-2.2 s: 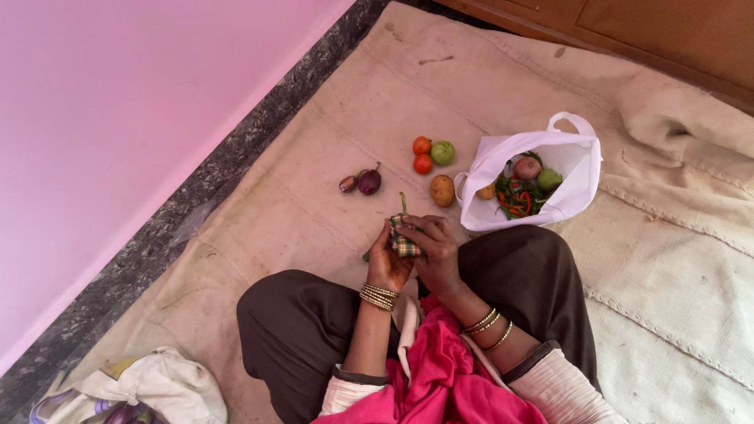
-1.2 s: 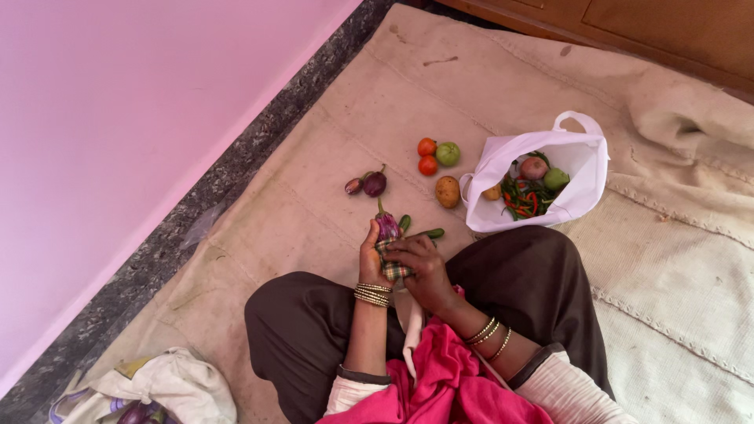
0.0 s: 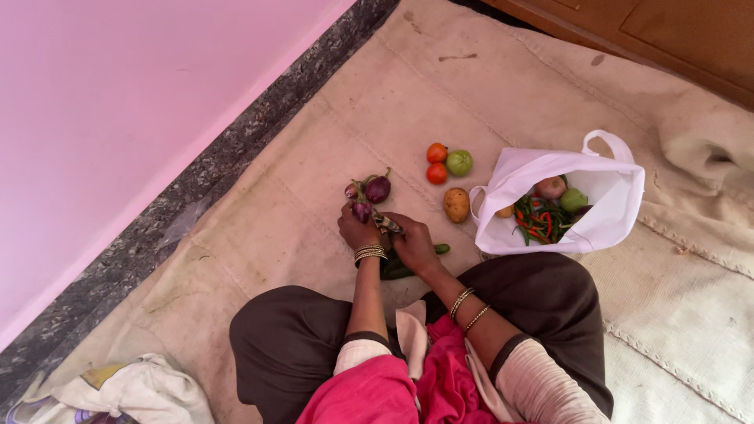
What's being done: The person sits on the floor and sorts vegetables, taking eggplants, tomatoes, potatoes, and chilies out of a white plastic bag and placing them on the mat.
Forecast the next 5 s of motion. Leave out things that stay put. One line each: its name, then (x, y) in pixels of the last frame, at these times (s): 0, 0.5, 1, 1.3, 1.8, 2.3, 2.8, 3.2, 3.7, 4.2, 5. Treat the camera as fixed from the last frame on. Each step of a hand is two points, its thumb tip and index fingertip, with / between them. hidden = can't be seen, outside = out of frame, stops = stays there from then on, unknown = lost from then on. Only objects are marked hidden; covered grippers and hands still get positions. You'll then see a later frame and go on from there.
checkered cloth: (386, 223) (411, 225) (541, 198) (552, 190) (555, 184) (553, 182) (533, 188) (557, 192) (562, 194) (546, 187) (447, 266)
left hand: (370, 213)/(351, 203) (393, 214)/(391, 196) (516, 217)/(512, 209) (518, 211)/(505, 187) (525, 214)/(512, 188) (518, 208)/(507, 193) (515, 211)/(508, 196) (516, 200)/(509, 191) (539, 209)/(541, 201) (513, 212)/(509, 205) (405, 255)/(409, 244)
right hand: (396, 233)/(383, 213) (418, 237)/(406, 214) (542, 203)/(546, 192) (555, 197)/(563, 187) (559, 179)/(576, 181) (557, 189)/(575, 181) (544, 190)/(550, 181) (569, 198)/(575, 185) (578, 181)/(589, 171) (554, 166)/(554, 162) (439, 270)/(437, 255)

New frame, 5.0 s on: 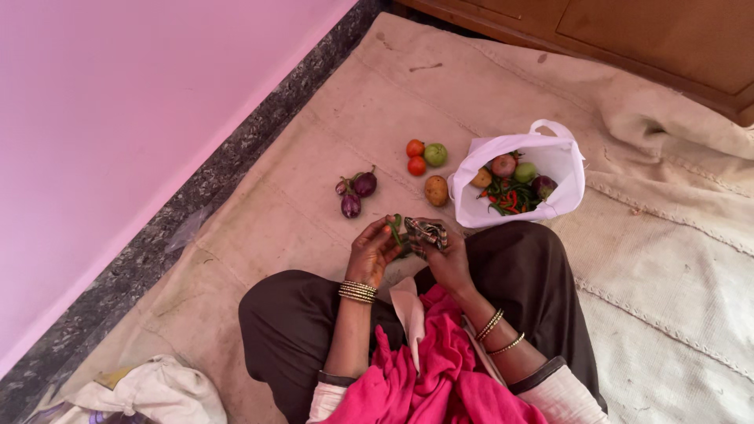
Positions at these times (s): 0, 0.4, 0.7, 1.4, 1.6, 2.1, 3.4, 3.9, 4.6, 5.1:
checkered cloth: (425, 233) (401, 257) (403, 254) (400, 256) (402, 253) (401, 255) (402, 261) (402, 261) (413, 248) (404, 255)
left hand: (387, 230)/(389, 220) (387, 239)/(391, 226) (389, 240)/(394, 226) (395, 247)/(393, 222) (393, 247)/(395, 225) (392, 242)/(393, 227) (392, 242)/(393, 227) (390, 244)/(390, 226) (397, 247)/(399, 233) (390, 242)/(393, 228)
right hand: (419, 239)/(416, 224) (411, 263)/(395, 241) (414, 259)/(399, 236) (407, 263)/(395, 239) (408, 260)/(399, 237) (410, 259)/(398, 237) (409, 265)/(399, 243) (410, 267)/(397, 244) (419, 252)/(409, 229) (414, 261)/(399, 238)

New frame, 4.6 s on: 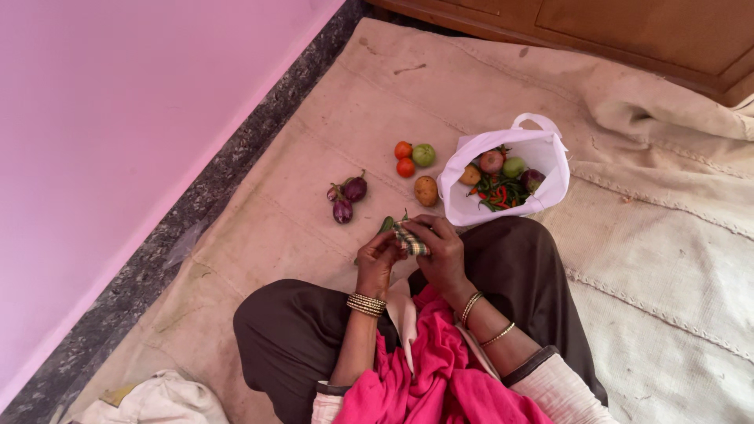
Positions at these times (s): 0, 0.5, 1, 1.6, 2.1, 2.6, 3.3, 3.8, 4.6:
checkered cloth: (411, 241) (403, 249) (414, 237) (398, 249) (408, 248) (406, 244) (408, 241) (405, 249) (401, 251)
right hand: (417, 246)/(406, 223) (413, 255)/(397, 232) (426, 243)/(415, 217) (412, 257)/(393, 238) (418, 252)/(401, 230) (414, 249)/(402, 228) (418, 247)/(405, 223) (417, 252)/(401, 230) (413, 255)/(397, 236)

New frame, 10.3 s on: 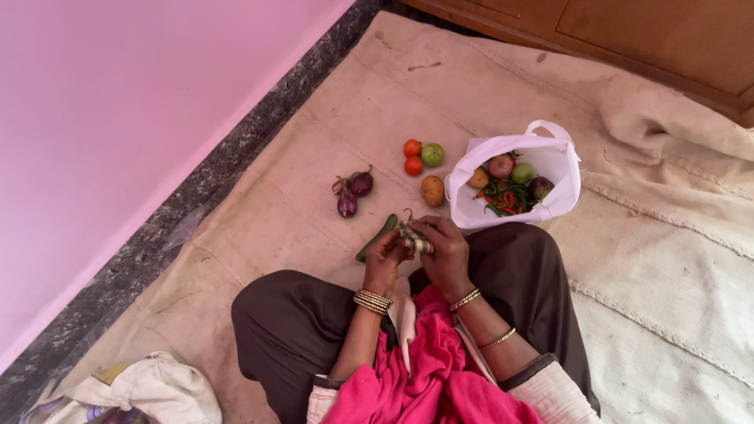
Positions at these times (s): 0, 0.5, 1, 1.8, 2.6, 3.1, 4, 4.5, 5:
checkered cloth: (415, 239) (412, 239) (409, 244) (415, 193) (409, 192) (408, 193) (406, 217) (415, 211) (415, 217)
green chili: (408, 220) (408, 221) (407, 220) (388, 191) (389, 189) (389, 190) (396, 209) (400, 219) (400, 219)
bunch of dark green cucumbers: (379, 239) (379, 239) (379, 239) (379, 239) (379, 239) (379, 239) (397, 250) (397, 259) (397, 261)
left hand: (404, 242)/(404, 228) (405, 239)/(410, 228) (402, 245)/(403, 228) (380, 200)/(381, 195) (382, 192)/(383, 189) (383, 194)/(383, 191) (393, 224)/(394, 219) (391, 218)/(391, 214) (392, 239)/(386, 243)
right hand: (424, 246)/(411, 224) (420, 244)/(411, 221) (416, 249)/(403, 230) (414, 197)/(418, 190) (409, 196)/(413, 192) (407, 196)/(413, 191) (411, 221)/(411, 219) (421, 216)/(421, 208) (418, 222)/(417, 215)

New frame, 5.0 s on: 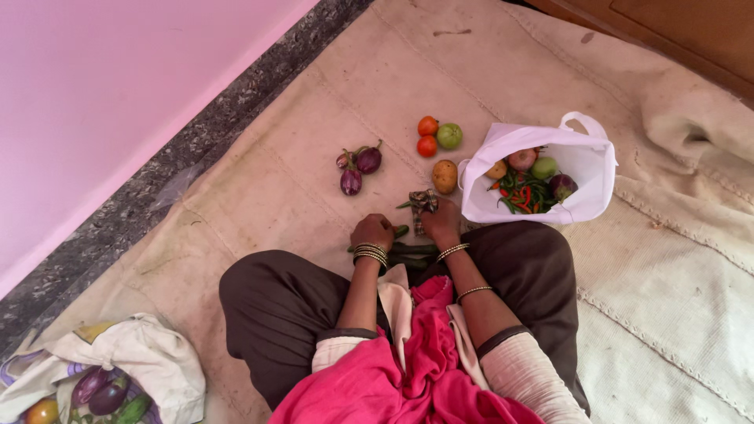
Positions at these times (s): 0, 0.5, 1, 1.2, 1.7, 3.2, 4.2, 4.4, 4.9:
checkered cloth: (422, 205) (421, 217) (423, 197) (427, 190) (422, 200) (505, 166) (396, 246) (406, 236) (395, 255)
left hand: (396, 226)/(388, 229) (398, 235)/(387, 233) (400, 219)/(391, 216) (401, 215)/(393, 213) (403, 214)/(396, 211) (491, 178)/(492, 183) (396, 224)/(401, 209) (400, 231)/(405, 213) (384, 222)/(391, 208)
right hand: (425, 210)/(425, 202) (424, 225)/(425, 218) (426, 204)/(429, 193) (428, 198)/(434, 187) (426, 210)/(427, 203) (508, 181)/(511, 167) (415, 254)/(396, 227) (416, 248)/(403, 222) (406, 259)/(395, 235)

